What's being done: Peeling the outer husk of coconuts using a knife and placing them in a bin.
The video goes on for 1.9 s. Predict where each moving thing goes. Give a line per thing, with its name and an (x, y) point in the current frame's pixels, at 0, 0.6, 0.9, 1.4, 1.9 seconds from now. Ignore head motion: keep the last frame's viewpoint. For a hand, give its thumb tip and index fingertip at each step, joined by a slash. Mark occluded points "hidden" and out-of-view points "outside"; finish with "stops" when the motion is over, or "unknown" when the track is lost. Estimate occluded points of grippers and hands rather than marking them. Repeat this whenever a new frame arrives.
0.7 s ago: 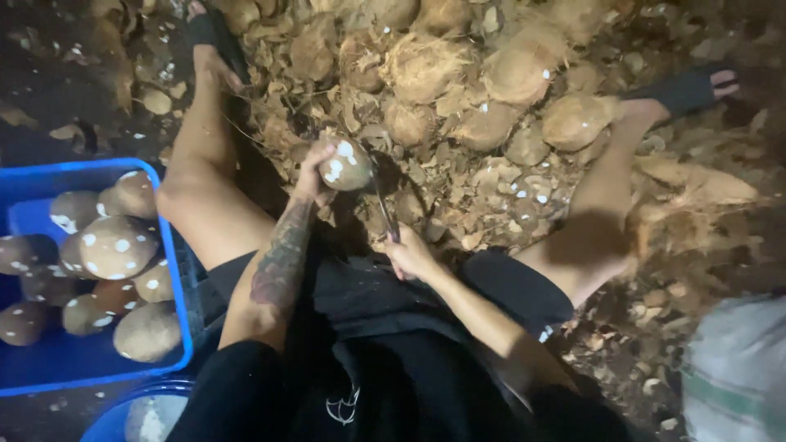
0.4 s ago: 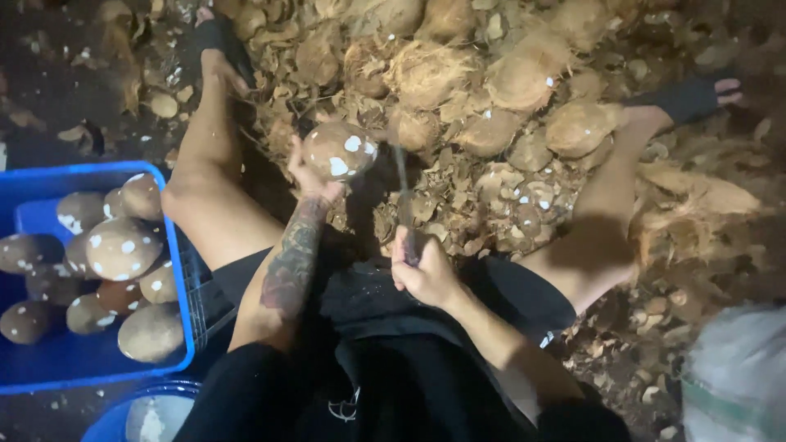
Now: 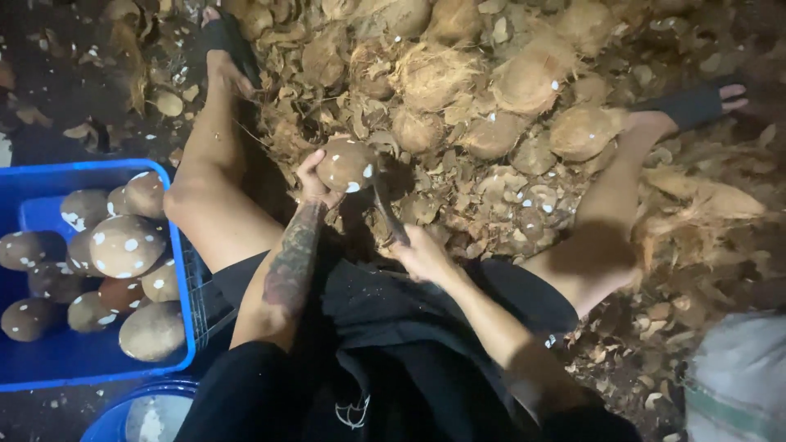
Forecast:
shelled brown coconut with white spots: (346, 166) (346, 170) (352, 187) (355, 184) (376, 202)
large dark knife: (388, 211) (404, 195) (393, 198) (425, 179) (427, 178)
left hand: (326, 145)/(341, 139) (326, 154)/(341, 150) (333, 160)/(359, 151) (335, 157)/(362, 152) (368, 167)/(367, 171)
right hand: (393, 249)/(400, 237) (400, 247)/(410, 237) (401, 250)/(407, 245) (425, 227)/(428, 214) (402, 196)/(401, 196)

